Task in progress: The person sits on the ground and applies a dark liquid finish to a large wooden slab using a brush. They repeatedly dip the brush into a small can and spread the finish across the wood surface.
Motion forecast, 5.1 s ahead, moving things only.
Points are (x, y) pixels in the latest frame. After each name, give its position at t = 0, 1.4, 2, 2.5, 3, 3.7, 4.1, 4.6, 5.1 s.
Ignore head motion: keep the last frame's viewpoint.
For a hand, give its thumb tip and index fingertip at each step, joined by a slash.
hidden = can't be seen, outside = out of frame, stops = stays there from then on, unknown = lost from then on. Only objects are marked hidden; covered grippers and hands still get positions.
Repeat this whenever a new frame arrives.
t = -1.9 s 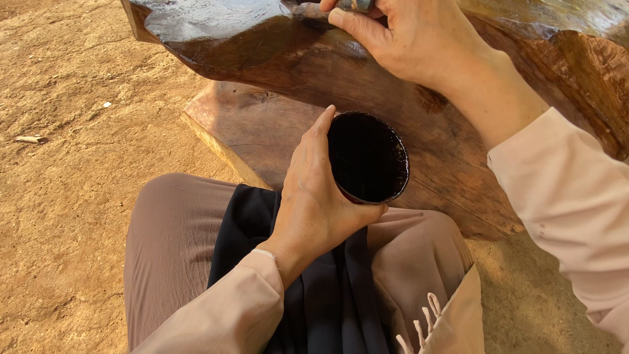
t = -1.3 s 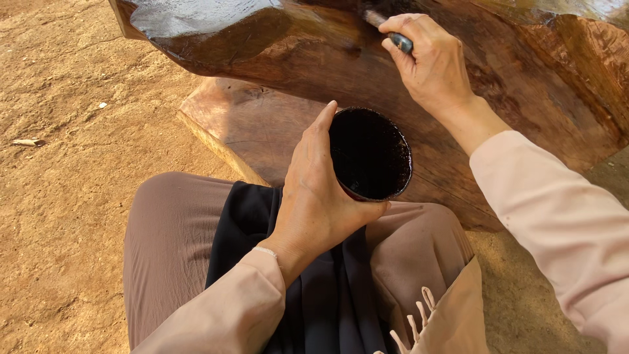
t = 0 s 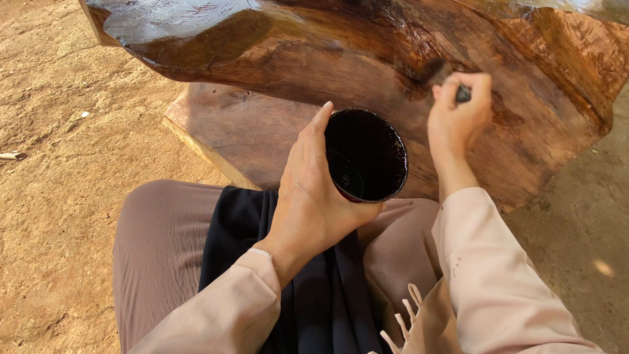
small can of dark finish: (365, 155) (372, 150) (391, 162) (383, 166) (379, 164) (369, 158) (360, 149) (358, 138) (373, 141)
paintbrush with dark handle: (447, 81) (429, 91) (561, 184) (522, 129) (578, 163) (574, 145) (485, 56) (456, 112) (400, 140)
left hand: (380, 196)/(326, 101) (387, 194)/(337, 93) (404, 210)/(355, 101) (397, 213)/(347, 110) (393, 211)/(345, 108) (387, 201)/(329, 103) (374, 189)/(324, 96) (376, 174)/(335, 80) (383, 180)/(352, 85)
right hand: (455, 84)/(459, 87) (438, 105)/(447, 105) (575, 198)/(577, 200) (531, 128)/(536, 130) (578, 159)/(584, 159) (564, 142)/(566, 142) (516, 50)/(513, 58) (484, 93)/(481, 102) (388, 127)/(397, 131)

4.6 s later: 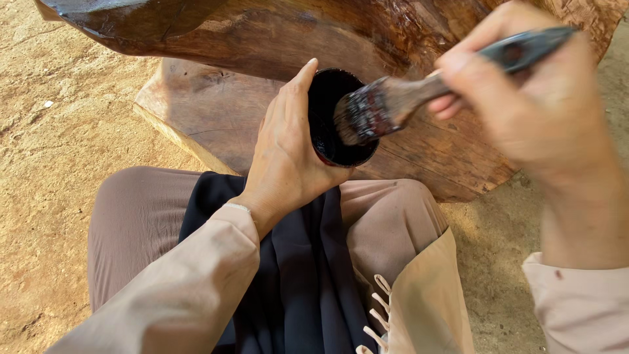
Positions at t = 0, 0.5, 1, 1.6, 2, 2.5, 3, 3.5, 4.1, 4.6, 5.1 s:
small can of dark finish: (339, 118) (354, 121) (370, 86) (354, 96) (345, 106) (351, 113) (358, 118) (365, 112) (372, 116) (383, 117) (412, 112)
paintbrush with dark handle: (437, 87) (381, 119) (455, 79) (507, 71) (414, 38) (475, 87) (521, 141) (473, 85) (494, 61) (461, 45) (483, 72)
left hand: (359, 156)/(312, 56) (367, 161)/(330, 61) (386, 126)/(330, 30) (369, 142)/(311, 44) (362, 153)/(300, 54) (367, 159)/(307, 58) (374, 167)/(316, 64) (379, 161)/(322, 57) (391, 162)/(334, 58) (399, 165)/(346, 53) (418, 164)/(375, 43)
right hand: (465, 65)/(463, 75) (369, 106)/(379, 110) (473, 72)/(484, 75) (502, 99)/(509, 95) (412, 51)/(423, 53) (469, 90)/(481, 91) (518, 134)/(531, 136) (462, 105)/(471, 99) (489, 89)/(492, 90) (462, 74)/(468, 74) (477, 83)/(489, 83)

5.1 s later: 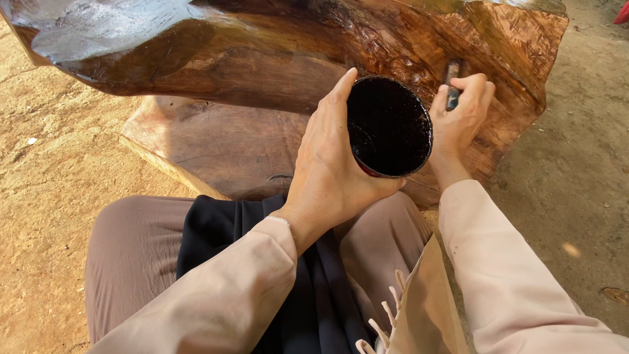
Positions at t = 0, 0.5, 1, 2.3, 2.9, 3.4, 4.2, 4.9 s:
small can of dark finish: (388, 127) (387, 133) (384, 146) (381, 144) (384, 149) (382, 149) (362, 144) (333, 134)
paintbrush with dark handle: (453, 85) (480, 117) (522, 144) (535, 130) (525, 112) (514, 109) (416, 59) (394, 50)
left hand: (400, 175)/(349, 67) (397, 176)/(348, 69) (398, 188)/(348, 85) (397, 188)/(344, 85) (401, 192)/(349, 92) (397, 191)/(346, 90) (379, 187)/(321, 88) (355, 178)/(283, 84)
right hand: (448, 95)/(459, 94) (476, 118)/(489, 119) (524, 145)/(534, 150) (547, 130)/(556, 136) (536, 121)/(538, 122) (514, 113)/(526, 118) (427, 78)/(436, 80) (393, 61)/(401, 52)

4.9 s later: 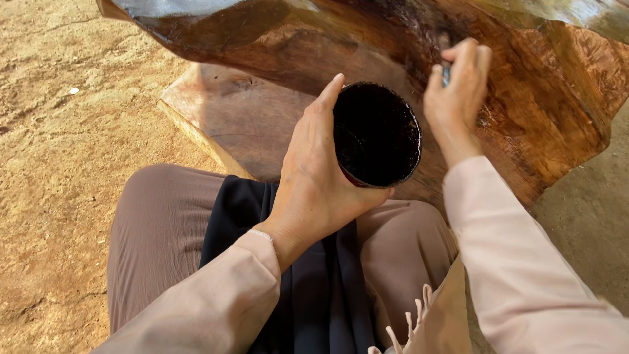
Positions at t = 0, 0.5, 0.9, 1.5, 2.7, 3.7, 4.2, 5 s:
small can of dark finish: (376, 135) (377, 137) (373, 136) (377, 137) (366, 127) (369, 129) (370, 131) (376, 132)
paintbrush with dark handle: (444, 59) (416, 40) (474, 46) (427, 33) (440, 45) (422, 25) (468, 57) (475, 109)
left hand: (388, 184)/(337, 75) (391, 184)/(336, 75) (386, 184)/(331, 77) (390, 184)/(337, 75) (381, 174)/(323, 68) (385, 175)/(328, 70) (387, 177)/(332, 69) (391, 181)/(338, 72)
right hand: (441, 70)/(452, 62) (429, 50)/(441, 50) (470, 48)/(481, 54) (425, 36)/(439, 38) (444, 56)/(455, 54) (430, 30)/(438, 21) (463, 56)/(472, 46) (472, 111)/(482, 101)

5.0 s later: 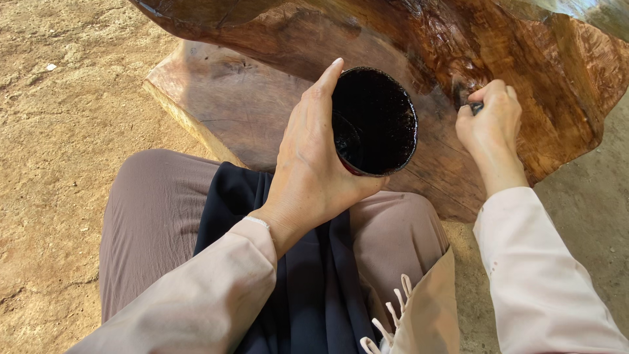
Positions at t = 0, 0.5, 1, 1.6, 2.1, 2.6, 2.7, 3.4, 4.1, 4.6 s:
small can of dark finish: (374, 122) (377, 126) (372, 126) (383, 137) (382, 138) (382, 137) (384, 142) (380, 144) (377, 90) (364, 97)
paintbrush with dark handle: (470, 102) (466, 64) (439, 39) (459, 42) (450, 94) (525, 179) (483, 167) (421, 141) (464, 68) (472, 29)
left hand: (386, 173)/(337, 58) (387, 172)/(342, 63) (385, 173)/(339, 61) (393, 183)/(353, 73) (390, 185)/(353, 73) (388, 183)/(359, 71) (388, 184)/(361, 76) (376, 187)/(367, 86) (388, 134)/(339, 31) (378, 142)/(327, 43)
right hand: (467, 104)/(477, 94) (467, 91)/(477, 84) (454, 53)/(462, 46) (484, 36)/(483, 40) (457, 92)/(463, 95) (517, 173)/(526, 174) (487, 163)/(495, 165) (420, 129)/(421, 139) (514, 61)/(497, 68) (514, 17)/(502, 25)

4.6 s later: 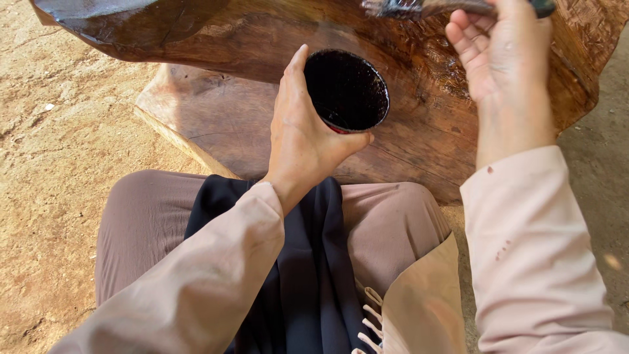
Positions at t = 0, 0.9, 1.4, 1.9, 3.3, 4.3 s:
small can of dark finish: (345, 91) (328, 119) (334, 129) (321, 137) (322, 158) (324, 153)
paintbrush with dark handle: (450, 6) (415, 15) (413, 61) (441, 74) (396, 39) (431, 72)
left hand: (366, 135)/(299, 43) (351, 159)/(281, 69) (354, 173)/(292, 78) (341, 181)/(278, 88) (342, 202)/(281, 110) (348, 194)/(285, 105)
right hand: outside (443, 7)/(447, 15) (428, 45)/(431, 53) (450, 50)/(454, 58) (415, 33)/(419, 37) (447, 58)/(448, 64)

